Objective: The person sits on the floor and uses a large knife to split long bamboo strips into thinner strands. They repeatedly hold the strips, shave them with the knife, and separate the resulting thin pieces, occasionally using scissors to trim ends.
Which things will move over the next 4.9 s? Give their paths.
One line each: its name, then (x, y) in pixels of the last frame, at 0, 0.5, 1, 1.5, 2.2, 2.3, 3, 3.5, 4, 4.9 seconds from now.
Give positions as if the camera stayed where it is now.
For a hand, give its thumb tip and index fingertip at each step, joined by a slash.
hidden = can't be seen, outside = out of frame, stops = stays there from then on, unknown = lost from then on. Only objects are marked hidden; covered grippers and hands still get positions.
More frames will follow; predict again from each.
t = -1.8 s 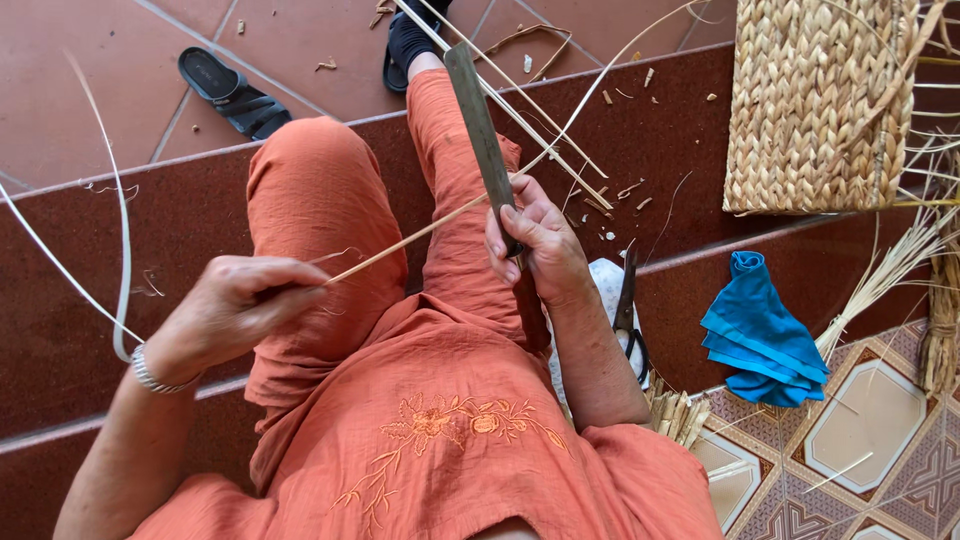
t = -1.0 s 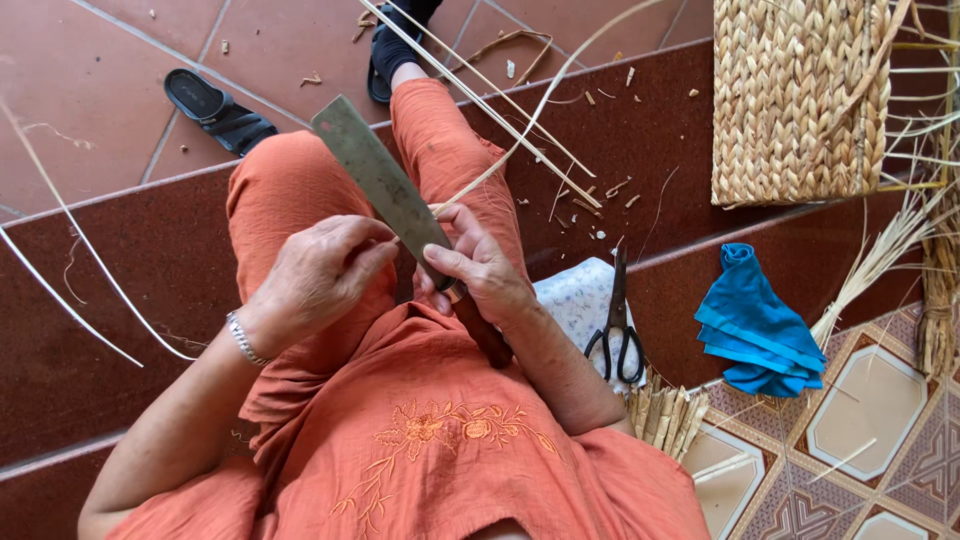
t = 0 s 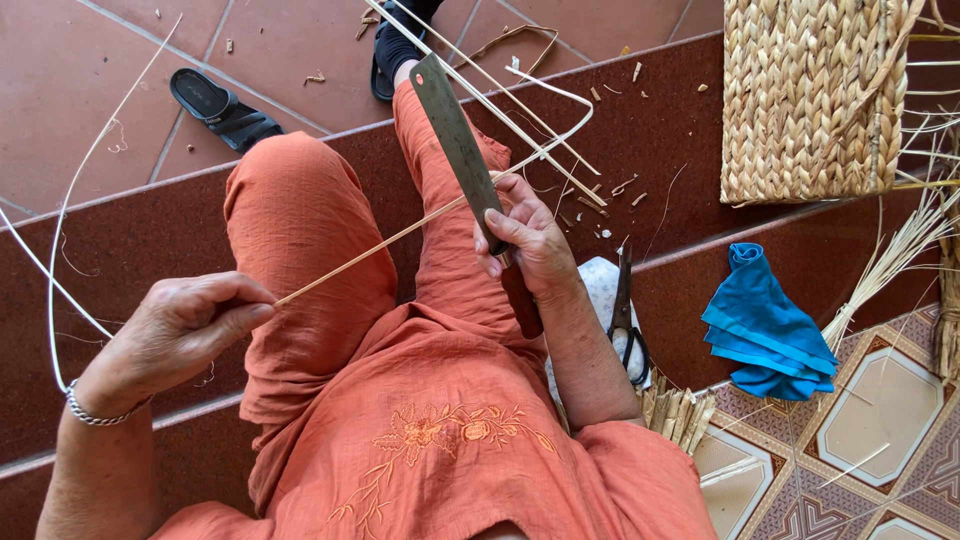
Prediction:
large knife with wooden handle: (480, 192) (480, 172) (444, 200) (478, 183) (429, 213) (435, 209) (434, 212) (468, 184) (417, 231) (478, 179)
long thin bamboo strip: (285, 300) (249, 267) (426, 225) (382, 265) (234, 325) (227, 331) (211, 344) (196, 351) (196, 359) (144, 342)
left hand: (267, 316)/(266, 310) (296, 278)/(297, 235) (422, 235)/(417, 227) (372, 276)/(376, 275) (416, 242)/(419, 226) (413, 246)/(415, 233) (404, 259)/(414, 262) (375, 275)/(387, 278) (398, 266)/(410, 266) (332, 304)/(343, 303)
right hand: (492, 212)/(485, 183) (490, 203)/(490, 178) (460, 230)/(460, 204) (494, 208)/(489, 184) (452, 243)/(451, 209) (458, 241)/(451, 206) (461, 242)/(460, 206) (487, 221)/(484, 195) (449, 259)/(439, 228) (498, 213)/(501, 186)

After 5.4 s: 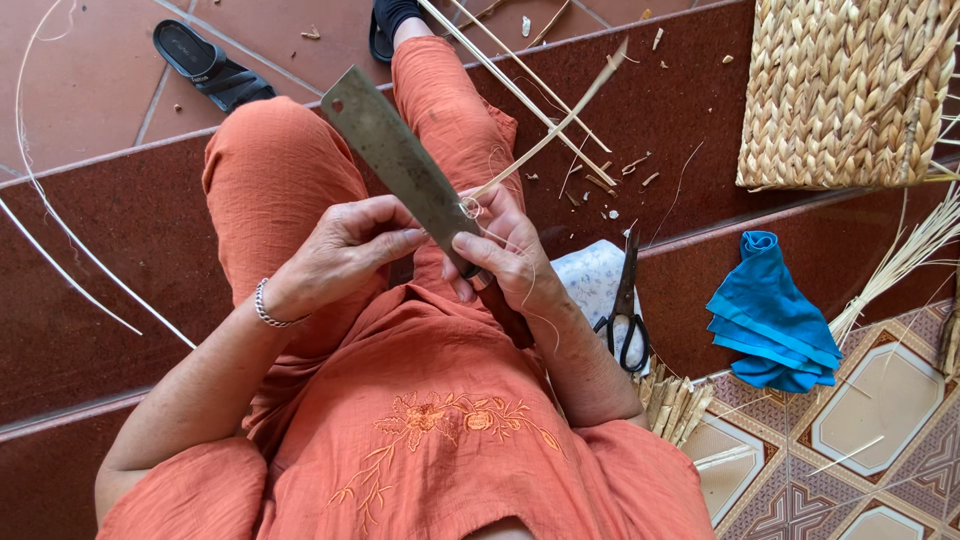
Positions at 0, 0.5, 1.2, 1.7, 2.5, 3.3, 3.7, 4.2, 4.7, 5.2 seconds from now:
large knife with wooden handle: (430, 202) (484, 169) (425, 201) (454, 164) (368, 215) (488, 174) (502, 167) (568, 179) (578, 137) (428, 174)
long thin bamboo strip: (165, 322) (160, 300) (411, 238) (383, 217) (404, 168) (189, 340) (185, 340) (222, 330) (237, 85) (485, 23)
left hand: (420, 235)/(429, 234) (370, 270)/(382, 272) (397, 244)/(405, 223) (331, 244)/(341, 230) (335, 205)/(340, 194) (412, 225)/(418, 223) (407, 238)/(413, 224) (405, 221)/(408, 180) (300, 152)/(259, 93) (401, 184)/(407, 166)
right hand: (460, 236)/(461, 207) (502, 205)/(505, 178) (449, 238)/(449, 212) (470, 194)/(465, 171) (393, 248)/(380, 209) (512, 214)/(493, 170) (515, 193)/(508, 165) (582, 150)/(567, 109) (579, 140)/(580, 95) (459, 208)/(433, 144)

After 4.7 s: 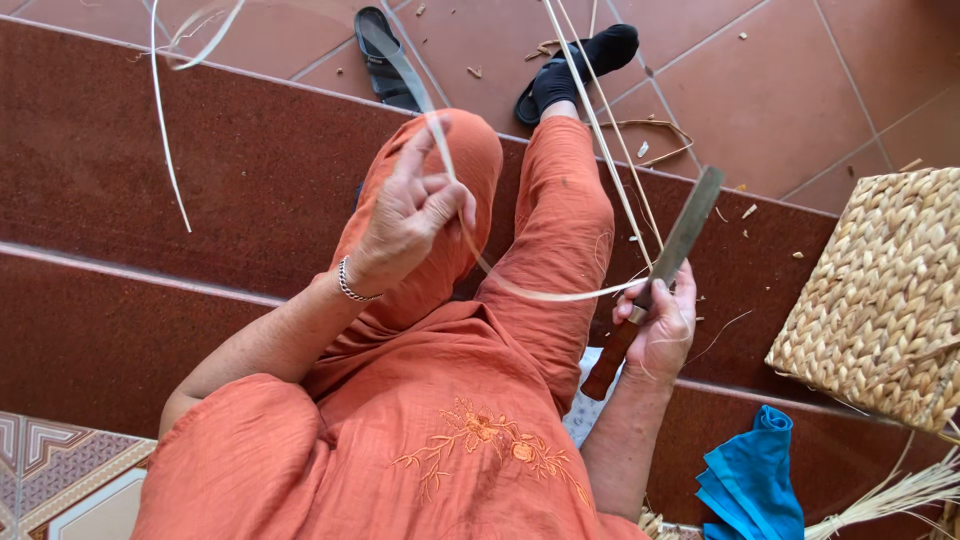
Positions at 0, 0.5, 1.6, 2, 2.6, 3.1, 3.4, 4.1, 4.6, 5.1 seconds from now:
large knife with wooden handle: (657, 279) (545, 254) (600, 219) (682, 269) (743, 212) (755, 212) (760, 212) (786, 224) (773, 227) (700, 168)
long thin bamboo strip: (427, 112) (652, 173) (544, 218) (662, 206) (704, 181) (697, 175) (702, 189) (727, 229) (748, 227) (634, 151)
left hand: (456, 187)/(448, 131) (520, 251)/(531, 240) (299, 248)/(308, 244) (252, 141)/(234, 164) (310, 167)/(322, 147) (397, 209)/(411, 202) (390, 198)/(419, 211) (421, 201)/(419, 203) (300, 87)/(271, 72) (308, 139)/(323, 128)
right hand: (659, 283)/(672, 248) (558, 294)/(558, 233) (607, 241)/(605, 210) (707, 237)/(701, 203) (750, 220)/(745, 192) (757, 223)/(754, 199) (762, 225)/(759, 201) (782, 238)/(779, 218) (782, 241)/(779, 217) (710, 178)/(699, 149)

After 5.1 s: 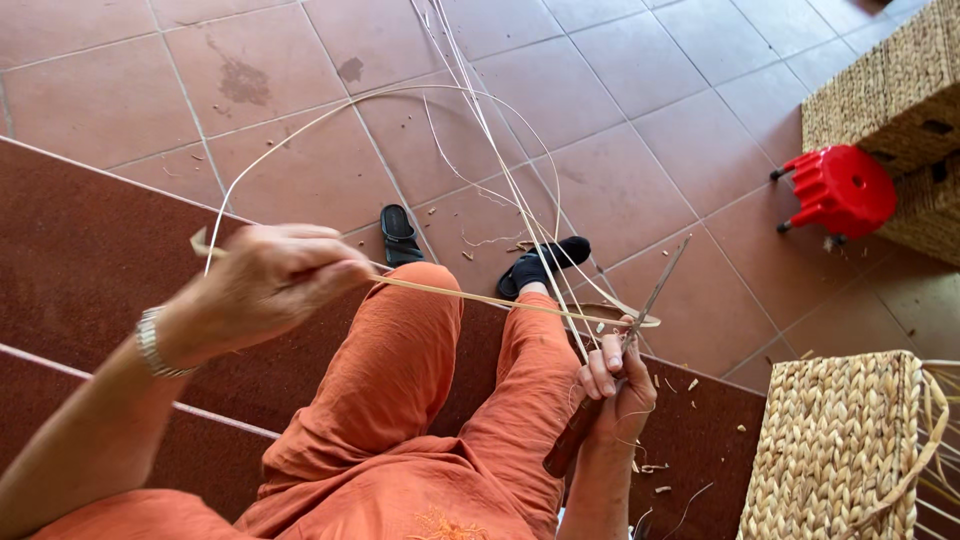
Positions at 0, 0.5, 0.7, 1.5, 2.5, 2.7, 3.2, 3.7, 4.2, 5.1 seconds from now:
large knife with wooden handle: (630, 337) (460, 347) (463, 363) (492, 358) (454, 367) (486, 356) (547, 348) (508, 354) (568, 336) (603, 346)
long thin bamboo strip: (578, 315) (557, 312) (539, 330) (530, 346) (499, 363) (442, 367) (409, 369) (366, 331) (308, 319) (355, 296)
left hand: (358, 278)/(367, 274) (424, 370)/(433, 345) (442, 381)/(449, 369) (321, 417)/(326, 409) (433, 383)/(434, 375) (389, 378)/(389, 371) (289, 366)/(293, 347) (482, 350)/(480, 343) (448, 339)/(449, 335) (512, 341)/(515, 336)
right hand: (638, 346)/(627, 324) (466, 372)/(473, 344) (466, 389)/(473, 363) (501, 379)/(502, 355) (463, 395)/(467, 372) (491, 377)/(494, 358) (550, 365)/(556, 345) (512, 361)/(515, 337) (570, 344)/(574, 327) (605, 352)/(605, 337)

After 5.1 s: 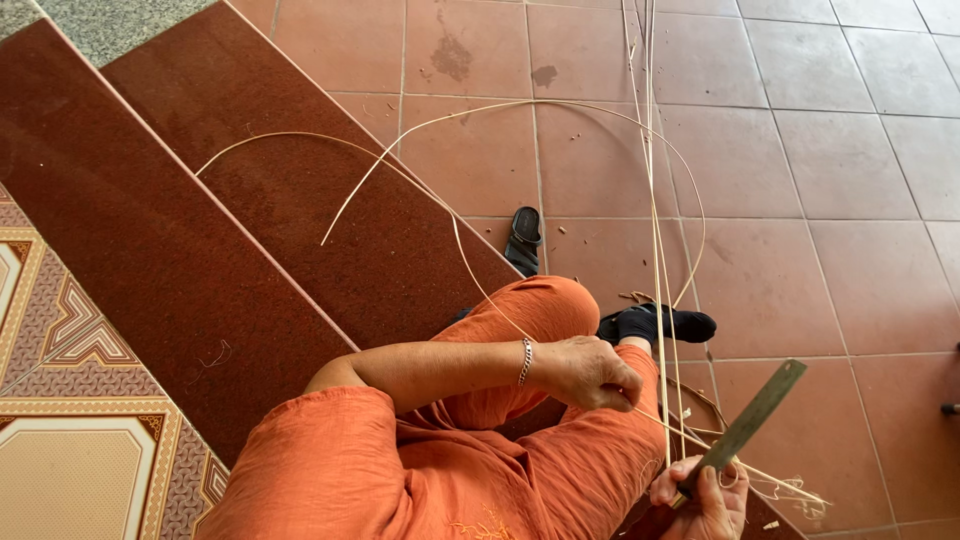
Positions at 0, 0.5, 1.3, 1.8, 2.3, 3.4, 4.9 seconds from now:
large knife with wooden handle: (713, 462) (782, 500) outside outside (736, 515) outside (680, 321)
long thin bamboo strip: (487, 297) (469, 291) (395, 210) (396, 206) (441, 252) (409, 193) (199, 323)
left hand: (623, 412)/(627, 408) (567, 366)/(568, 364) (505, 271)/(507, 271) (499, 162)/(506, 161) (544, 225)/(553, 224) (380, 168)/(384, 166) (203, 170)/(182, 153)
right hand: (713, 470)/(718, 453) (773, 515)/(773, 493) outside/(837, 538) outside (727, 525)/(757, 506) (927, 533)/(912, 517) (690, 298)/(676, 297)

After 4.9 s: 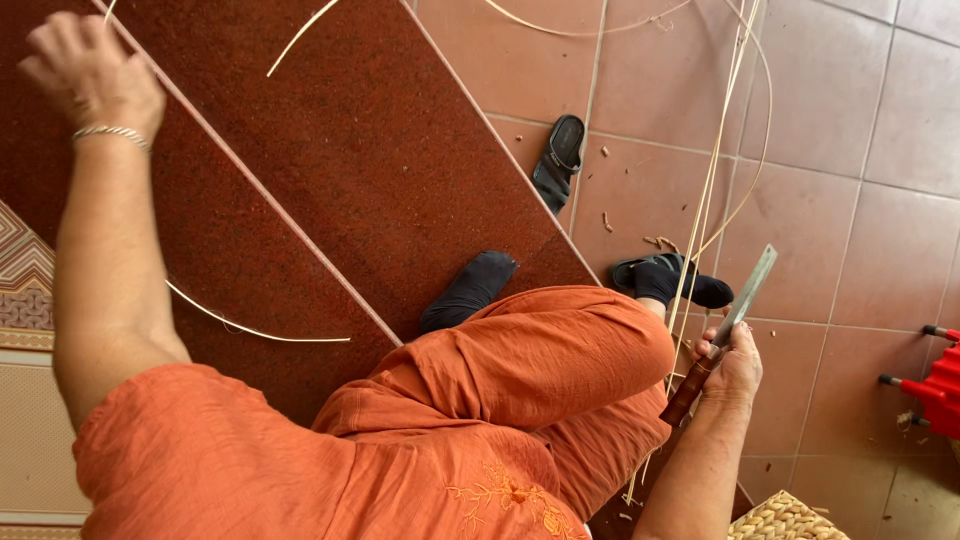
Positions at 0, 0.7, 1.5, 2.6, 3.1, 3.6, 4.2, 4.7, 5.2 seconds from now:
large knife with wooden handle: (723, 333) (720, 378) outside outside outside outside outside outside outside
long thin bamboo strip: (187, 300) (130, 258) hidden hidden hidden hidden hidden hidden hidden
long thin bamboo strip: (547, 30) (524, 63) (654, 249) (756, 353) (757, 356) (766, 357) (768, 363) (769, 362) (736, 341)
left hand: (145, 45)/(104, 9) (443, 174)/(452, 181) (724, 520)/(736, 521) outside outside outside outside outside outside
right hand: (744, 315)/(728, 306) (745, 363)/(733, 352) outside outside outside outside outside outside outside

